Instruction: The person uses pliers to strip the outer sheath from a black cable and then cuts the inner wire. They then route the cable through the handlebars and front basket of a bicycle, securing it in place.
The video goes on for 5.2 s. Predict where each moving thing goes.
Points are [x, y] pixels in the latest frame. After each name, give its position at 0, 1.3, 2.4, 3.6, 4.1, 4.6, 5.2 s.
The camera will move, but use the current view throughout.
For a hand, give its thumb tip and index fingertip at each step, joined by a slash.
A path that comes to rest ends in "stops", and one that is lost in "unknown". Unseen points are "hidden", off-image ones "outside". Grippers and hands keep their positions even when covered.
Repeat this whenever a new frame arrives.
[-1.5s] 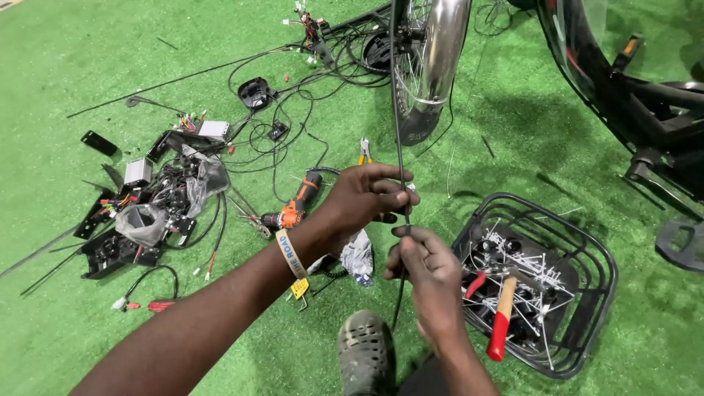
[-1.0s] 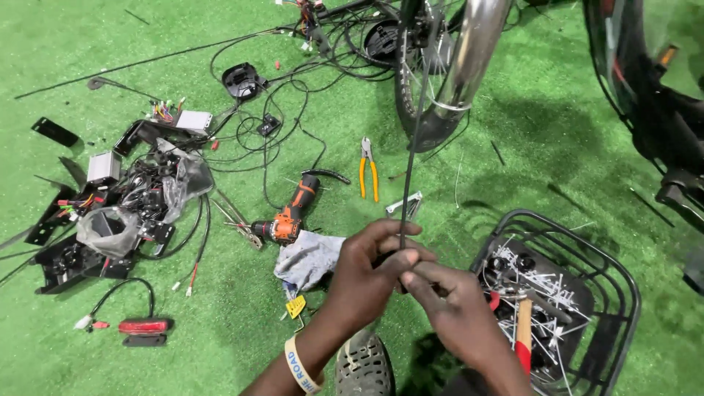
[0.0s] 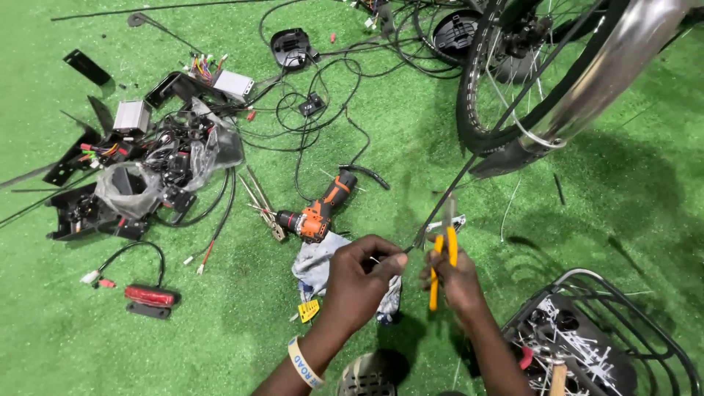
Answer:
long black cable: [468, 167] [438, 193] [437, 214] [447, 227] stops
yellow-handled cutting pliers: [444, 249] [402, 331] [411, 349] [427, 351] stops
left hand: [403, 259]/[402, 260] [371, 303]/[364, 306] [333, 335]/[335, 322] [339, 345]/[349, 327] [350, 341]/[356, 320] stops
right hand: [432, 250]/[430, 241] [422, 375]/[400, 304] [434, 390]/[407, 324] [448, 390]/[419, 328] [452, 392]/[425, 325] [451, 395]/[424, 326] [449, 383]/[422, 325]

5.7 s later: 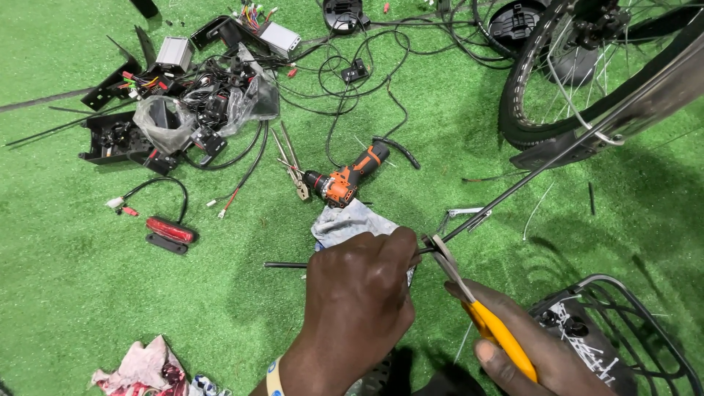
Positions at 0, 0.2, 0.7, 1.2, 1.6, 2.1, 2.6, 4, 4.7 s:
long black cable: [512, 189] [513, 189] [514, 187] [515, 195] [510, 173] [508, 174] [502, 145] [520, 148] [504, 145]
yellow-handled cutting pliers: [471, 304] [472, 304] [460, 301] [458, 301] [454, 288] [456, 282] [459, 266] [452, 272] [433, 278]
left hand: [389, 287]/[401, 267] [385, 283]/[401, 268] [382, 283]/[392, 273] [394, 288]/[397, 271] [399, 259]/[411, 255] [411, 281]/[422, 261] [425, 293]/[402, 251] [427, 203]/[430, 203] [411, 218]/[427, 234]
right hand: [482, 349]/[462, 285] [481, 346]/[457, 293] [458, 338]/[441, 313] [446, 327]/[440, 317] [443, 301]/[440, 282] [430, 295]/[443, 308] [427, 273]/[434, 295] [432, 276]/[428, 267] [452, 293]/[454, 263]

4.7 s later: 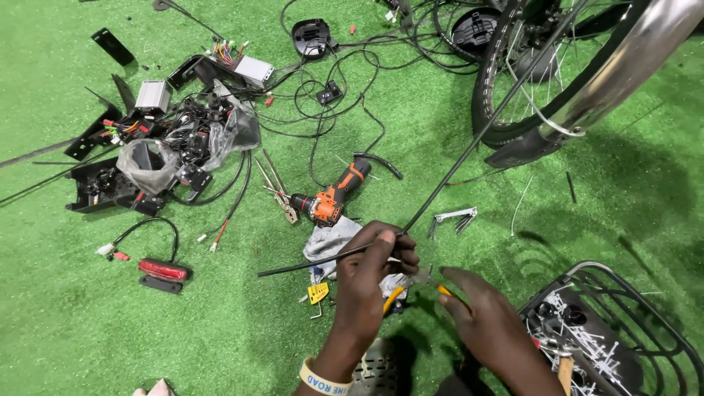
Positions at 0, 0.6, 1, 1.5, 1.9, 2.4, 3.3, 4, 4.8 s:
long black cable: [464, 156] [481, 161] [475, 160] [498, 168] [496, 172] [495, 164] [496, 164] [480, 160] [526, 156]
yellow-handled cutting pliers: [420, 288] [444, 305] stops
short piece of black cable sheath: hidden [343, 275] [417, 271] [409, 252] [427, 259] [436, 212] [433, 249] [417, 244] [502, 232]
left hand: [387, 234]/[405, 247] [387, 239]/[399, 261] [403, 243]/[448, 236] [400, 235]/[416, 232] [429, 259]/[429, 255] [441, 246]/[447, 241] [426, 247]/[425, 248] [409, 244]/[422, 241] [542, 254]/[538, 225]
right hand: [442, 299]/[441, 270] [434, 217]/[436, 221] [450, 222]/[437, 224] [456, 225]/[455, 220] [466, 222]/[462, 219] [485, 221]/[464, 232] [466, 212]/[462, 211] [457, 212]/[448, 222] [537, 212]/[522, 217]

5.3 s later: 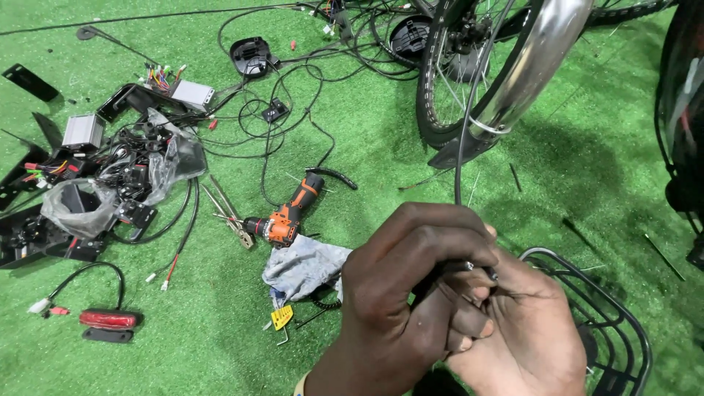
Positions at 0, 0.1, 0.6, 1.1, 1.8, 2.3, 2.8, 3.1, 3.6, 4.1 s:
long black cable: [459, 163] [462, 165] [473, 167] [469, 165] [446, 164] [444, 163] [420, 173] [452, 176] [443, 111] [588, 174]
yellow-handled cutting pliers: hidden hidden hidden hidden hidden hidden [421, 310] [409, 309] [412, 289] outside
short piece of black cable sheath: [460, 266] [467, 267] [476, 271] [473, 271] [487, 282] [470, 267] [401, 271] hidden hidden hidden
left hand: [469, 255]/[494, 255] [461, 262]/[497, 261] [508, 269]/[520, 275] [500, 269]/[513, 272] [511, 267]/[520, 265] [507, 262]/[504, 261] [417, 262]/[449, 263] [469, 276]/[474, 271] [476, 265]/[469, 249] outside/[680, 350]
right hand: [488, 244]/[481, 249] [490, 249]/[485, 242] [537, 305]/[555, 296] [522, 300]/[536, 294] [518, 290]/[532, 288] [520, 285]/[519, 292] [401, 292]/[424, 281] [406, 305]/[409, 307] [412, 310]/[405, 302] outside

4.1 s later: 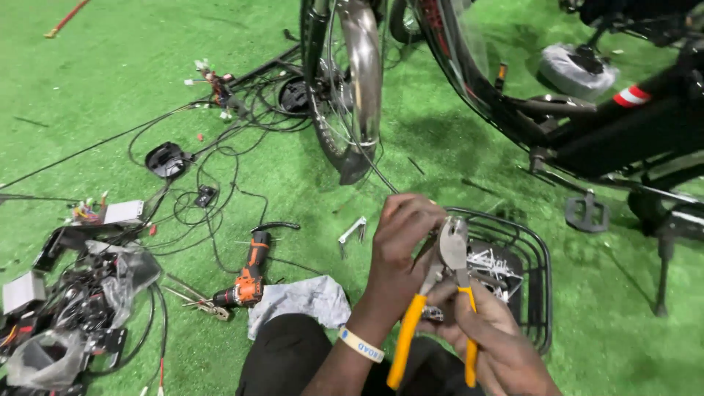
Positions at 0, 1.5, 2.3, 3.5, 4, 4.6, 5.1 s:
long black cable: [372, 165] [345, 153] [351, 152] stops
yellow-handled cutting pliers: [447, 286] [411, 289] [405, 286] [404, 283] [397, 281] [397, 281] [402, 281]
left hand: [455, 233]/[448, 227] [399, 225]/[410, 224] [400, 226]/[405, 219] stops
right hand: [457, 304]/[434, 302] [421, 358]/[386, 299] [407, 348]/[385, 295] [407, 340]/[394, 286] [397, 335]/[377, 294] [402, 333]/[382, 293] [409, 333]/[396, 285]

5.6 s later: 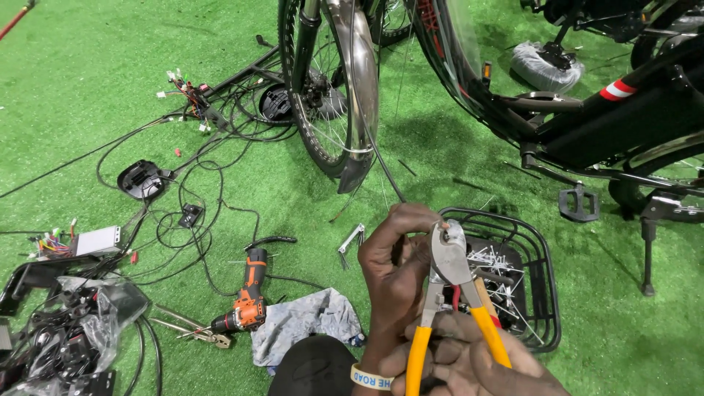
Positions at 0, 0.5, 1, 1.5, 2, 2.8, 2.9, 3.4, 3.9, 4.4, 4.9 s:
long black cable: [384, 167] [381, 166] [381, 168] [382, 169] [382, 168] [383, 169] [383, 169] [387, 168] [377, 167] [386, 167] [394, 182]
yellow-handled cutting pliers: [453, 301] [446, 300] [447, 302] [447, 299] [446, 297] [447, 296] [447, 296] [451, 296] [453, 297] [457, 302] [448, 266]
left hand: [438, 240]/[438, 229] [434, 234]/[439, 227] [434, 232]/[435, 223] [434, 233]/[432, 222] [430, 233]/[433, 225] [430, 233]/[432, 225] [431, 234]/[433, 226] [433, 234]/[432, 224] [434, 233]/[430, 226] [438, 237]/[437, 229] [384, 273]/[458, 212]
right hand: [478, 352]/[419, 319] [479, 341]/[416, 324] [486, 345]/[412, 335] [487, 336]/[420, 326] [484, 332]/[418, 320] [482, 334]/[421, 318] [482, 332]/[422, 319] [483, 322]/[424, 313] [502, 313]/[433, 313] [510, 313]/[417, 336] [502, 266]/[392, 302]

